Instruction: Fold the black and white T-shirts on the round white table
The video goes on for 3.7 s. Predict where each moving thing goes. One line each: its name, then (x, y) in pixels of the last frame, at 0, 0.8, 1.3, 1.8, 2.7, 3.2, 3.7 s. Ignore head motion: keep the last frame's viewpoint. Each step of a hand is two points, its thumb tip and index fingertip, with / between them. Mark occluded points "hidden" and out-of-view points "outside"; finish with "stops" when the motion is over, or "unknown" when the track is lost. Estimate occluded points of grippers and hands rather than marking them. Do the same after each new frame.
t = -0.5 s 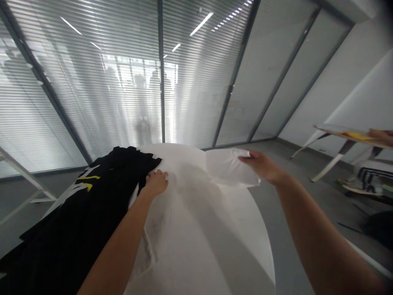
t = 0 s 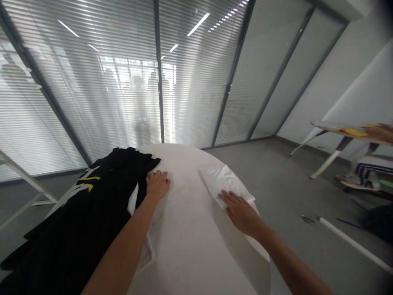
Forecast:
folded white T-shirt: (227, 185) (248, 204) stops
black T-shirt with white and yellow print: (86, 211) (86, 211) (86, 211) (81, 232) (83, 232) (76, 243) (100, 234)
left hand: (167, 180)/(167, 175) (123, 195)/(117, 182) (115, 197)/(109, 187) (101, 191)/(94, 188) (89, 159)/(91, 161) (159, 184)/(162, 188) (173, 214)/(178, 217)
right hand: (228, 208)/(218, 196) (187, 204)/(187, 192) (187, 207)/(187, 194) unknown

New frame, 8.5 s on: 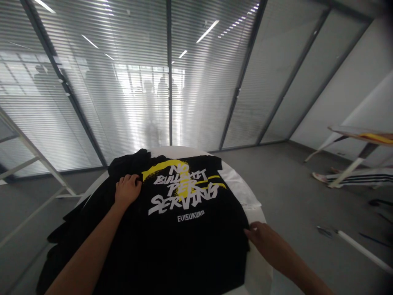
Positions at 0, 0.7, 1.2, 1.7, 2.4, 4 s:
black T-shirt with white and yellow print: (184, 219) (184, 219) (184, 218) (183, 211) (180, 203) (178, 200)
left hand: (138, 181)/(138, 178) (138, 181)/(138, 178) (135, 173)/(136, 174) unknown
right hand: (246, 229)/(248, 233) (259, 239)/(262, 239) (255, 209)/(259, 213) (189, 161)/(187, 162) (184, 165)/(183, 160) (177, 157)/(176, 155)

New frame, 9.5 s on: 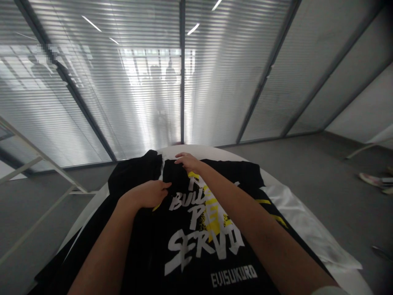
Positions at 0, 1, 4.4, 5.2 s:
black T-shirt with white and yellow print: (204, 238) (205, 237) (212, 237) (214, 238)
left hand: (168, 190)/(173, 187) (175, 177)/(177, 170) (180, 187)/(177, 176) (180, 187)/(176, 176)
right hand: (175, 163)/(175, 158) (185, 174)/(181, 166) (264, 169)/(259, 161) (253, 172)/(236, 155)

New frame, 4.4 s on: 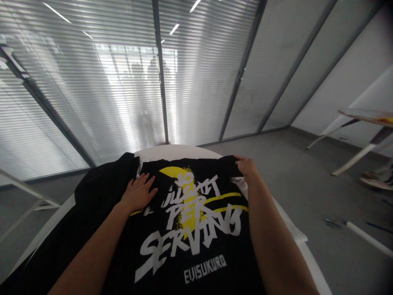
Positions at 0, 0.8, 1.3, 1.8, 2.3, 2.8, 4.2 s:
black T-shirt with white and yellow print: (189, 234) (189, 235) (190, 235) (193, 235) (197, 235) (193, 236) (200, 234)
left hand: (156, 188)/(154, 177) (157, 188)/(154, 177) (156, 188)/(155, 178) (203, 156)/(198, 162) unknown
right hand: (236, 163)/(232, 156) (223, 167)/(209, 152) (218, 162)/(213, 157) (223, 184)/(218, 176) (230, 182)/(226, 179) (235, 184)/(231, 184) (238, 186)/(232, 186)

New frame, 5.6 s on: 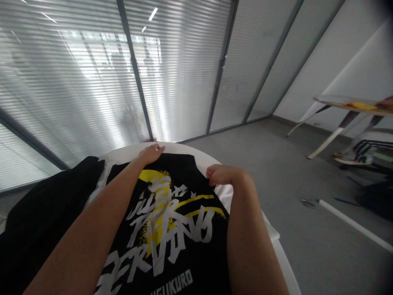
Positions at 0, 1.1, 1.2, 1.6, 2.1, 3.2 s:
left hand: (162, 149)/(160, 151) (193, 157)/(188, 158) (193, 159)/(189, 159) (184, 151)/(183, 153) (180, 162)/(177, 158) (185, 164)/(187, 156)
right hand: (213, 185)/(208, 185) (209, 186)/(207, 186) (210, 187)/(208, 187) (211, 187)/(210, 187) (205, 187)/(197, 175) (203, 169)/(197, 170)

